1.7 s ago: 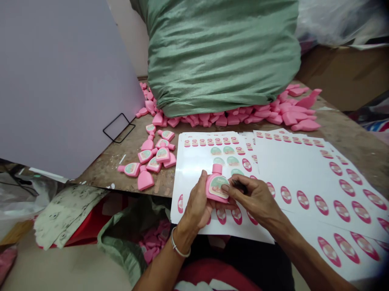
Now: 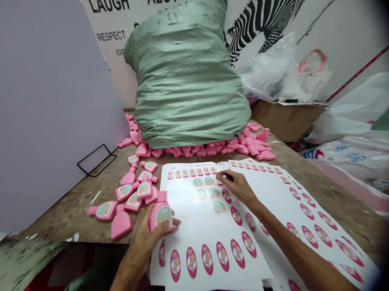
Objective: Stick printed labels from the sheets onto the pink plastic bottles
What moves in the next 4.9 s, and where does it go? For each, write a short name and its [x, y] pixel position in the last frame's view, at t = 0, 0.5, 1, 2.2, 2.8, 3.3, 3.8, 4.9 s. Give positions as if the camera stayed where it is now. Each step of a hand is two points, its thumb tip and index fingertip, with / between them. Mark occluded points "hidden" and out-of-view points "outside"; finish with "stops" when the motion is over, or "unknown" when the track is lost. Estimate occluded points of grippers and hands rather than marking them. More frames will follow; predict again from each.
pink plastic bottle: [161, 214] [150, 194] [142, 217] stops
pink plastic bottle: hidden hidden [190, 201] [212, 205] [211, 206] [207, 205] [210, 209] [213, 221]
black tweezers: [228, 176] hidden hidden [237, 205] [237, 206] [249, 207] [236, 207] [226, 191]
green printed label: [219, 207] [219, 207] [219, 207] [219, 207] [219, 207] [227, 204] [212, 206] [213, 220]
left hand: [170, 217]/[167, 208] [148, 201]/[146, 190] [201, 202]/[200, 201] [218, 203]/[214, 202] [218, 203]/[215, 203] [207, 196]/[212, 201] [196, 196]/[216, 199] [220, 221]/[221, 214]
right hand: [216, 176]/[216, 176] [211, 148]/[215, 149] [220, 183]/[217, 187] [231, 204]/[231, 206] [229, 205]/[230, 207] [235, 204]/[241, 207] [220, 205]/[217, 201] [216, 194]/[214, 183]

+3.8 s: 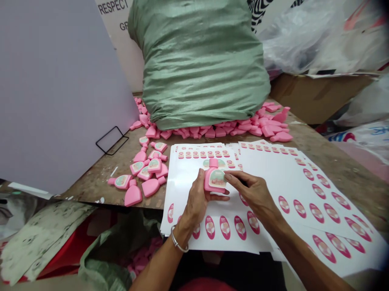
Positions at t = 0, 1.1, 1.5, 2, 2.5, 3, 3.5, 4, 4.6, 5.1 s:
pink plastic bottle: [215, 178] [217, 186] [144, 169] [124, 168] stops
pink plastic bottle: hidden hidden hidden [219, 139] [201, 174] [210, 176] [217, 176] stops
black tweezers: [241, 179] [233, 166] [224, 133] [231, 149] [235, 196] [236, 168] [237, 172] stops
green printed label: [218, 179] [218, 189] hidden hidden hidden hidden hidden hidden hidden hidden
left hand: [203, 168]/[221, 173] [224, 188]/[226, 184] [153, 167]/[138, 158] [195, 157]/[197, 156] [190, 160]/[203, 165] [208, 164]/[213, 172] [214, 163]/[219, 170] stops
right hand: [225, 176]/[223, 174] [222, 168]/[221, 160] [220, 135]/[225, 133] [227, 138]/[225, 149] [233, 182]/[226, 190] [230, 168]/[231, 170] [232, 170]/[233, 173] [231, 170]/[232, 173] [230, 171]/[233, 172] [229, 171]/[232, 173]

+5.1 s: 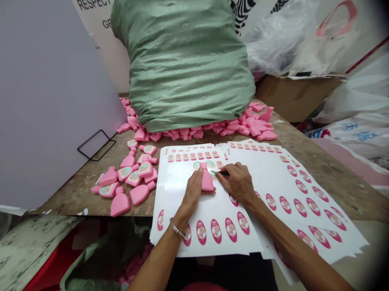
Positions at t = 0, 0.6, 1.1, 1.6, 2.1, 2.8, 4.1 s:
pink plastic bottle: [140, 193] [140, 193] [140, 193] [140, 193] [140, 193] [140, 193] [135, 235]
pink plastic bottle: [109, 176] [109, 176] [109, 176] [109, 176] [109, 176] [109, 176] [86, 216]
pink plastic bottle: [207, 179] [205, 178] [204, 179] [202, 179] [203, 179] [209, 188] hidden
green printed label: [214, 175] [214, 174] [207, 181] [205, 181] [205, 182] [211, 190] hidden
bunch of labelled pink bottles: [131, 173] [131, 173] [131, 173] [131, 173] [131, 173] [131, 173] [118, 205]
left hand: [202, 167]/[208, 172] [199, 165]/[207, 171] [192, 168]/[211, 172] [191, 168]/[210, 172] [192, 167]/[211, 172] [217, 197]/[219, 182] [108, 174]/[113, 174]
right hand: [218, 173]/[222, 174] [220, 171]/[227, 172] [212, 177]/[210, 175] [211, 178]/[209, 175] [211, 178]/[210, 176] [207, 179]/[209, 162] [132, 196]/[136, 178]

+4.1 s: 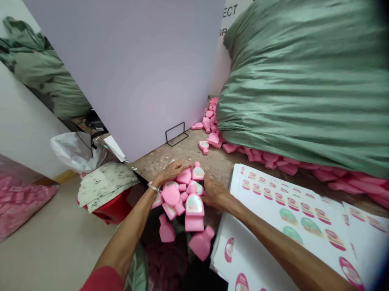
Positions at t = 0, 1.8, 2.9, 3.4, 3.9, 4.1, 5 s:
pink plastic bottle: hidden hidden [224, 177] [285, 230] [288, 231] [290, 232] [306, 240]
black tweezers: hidden hidden outside [331, 245] [323, 243] [321, 242] [355, 262]
green printed label: [292, 235] [292, 235] [292, 235] [292, 235] [292, 235] [292, 235] [306, 243]
left hand: [190, 166]/[191, 167] [216, 137]/[212, 132] [227, 186]/[222, 173] [304, 235]/[289, 228] [311, 240]/[292, 234] [313, 241]/[290, 233] [288, 215]/[316, 235]
right hand: [198, 197]/[204, 180] [288, 161]/[282, 157] outside/[367, 255] [326, 242]/[321, 241] [317, 238]/[314, 242] [309, 237]/[316, 242] [332, 251]/[320, 239]

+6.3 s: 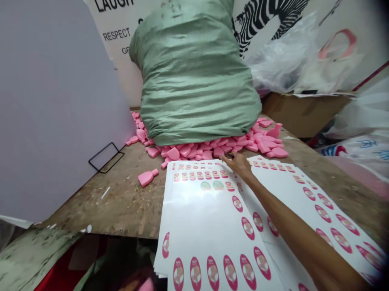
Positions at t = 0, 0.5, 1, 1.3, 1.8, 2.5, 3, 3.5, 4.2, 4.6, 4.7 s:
pink plastic bottle: hidden [210, 169] [204, 185] [211, 187] [210, 187] [210, 186] [211, 188] [207, 190] [180, 251] hidden hidden
black tweezers: [229, 156] [223, 170] [233, 180] [231, 184] [231, 183] [229, 187] [238, 192] [230, 192] [223, 187] [224, 198] [232, 200]
green printed label: [218, 185] [218, 185] [218, 185] [218, 185] [218, 185] [220, 188] [213, 189] [209, 191] [182, 256] hidden hidden
right hand: [219, 158]/[226, 159] [209, 176]/[216, 169] [231, 179]/[231, 180] [228, 182]/[228, 184] [228, 182]/[229, 184] [224, 186]/[229, 189] [222, 189]/[219, 186] [217, 191]/[215, 189] [208, 194]/[209, 180] [211, 199]/[212, 196] [219, 197]/[219, 193]

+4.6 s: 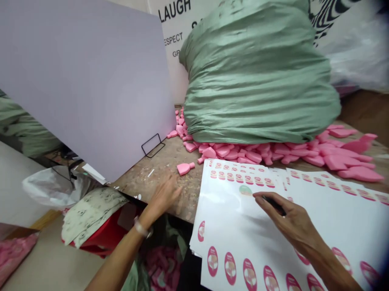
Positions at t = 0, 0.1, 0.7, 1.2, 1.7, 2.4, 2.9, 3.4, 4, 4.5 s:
pink plastic bottle: [184, 168] [188, 167] [236, 192] [237, 192] [234, 191] [235, 190] [234, 196] hidden hidden hidden
black tweezers: [274, 204] [285, 209] [261, 187] [264, 192] [282, 190] [263, 201] [246, 190] [301, 228] outside [360, 241]
green printed label: [246, 191] [246, 191] [246, 191] [246, 191] [255, 181] [238, 193] [237, 199] hidden hidden hidden
white label sheet: [252, 224] [252, 224] [252, 224] [252, 224] [252, 224] [252, 224] [252, 224] [249, 222] [311, 227] [325, 230]
left hand: [181, 190]/[182, 181] [190, 173]/[188, 165] [241, 180]/[240, 187] [241, 181]/[239, 189] [232, 178]/[238, 185] [227, 178]/[245, 187] [237, 193]/[232, 189] [162, 264]/[163, 247] [207, 161]/[212, 152] [206, 157]/[202, 151]
right hand: [257, 201]/[256, 199] [268, 201]/[266, 198] [257, 185]/[258, 188] [256, 190]/[260, 194] [261, 184]/[265, 189] [247, 195]/[244, 193] [237, 189]/[238, 180] [280, 224]/[294, 233] [346, 222]/[359, 230] unknown

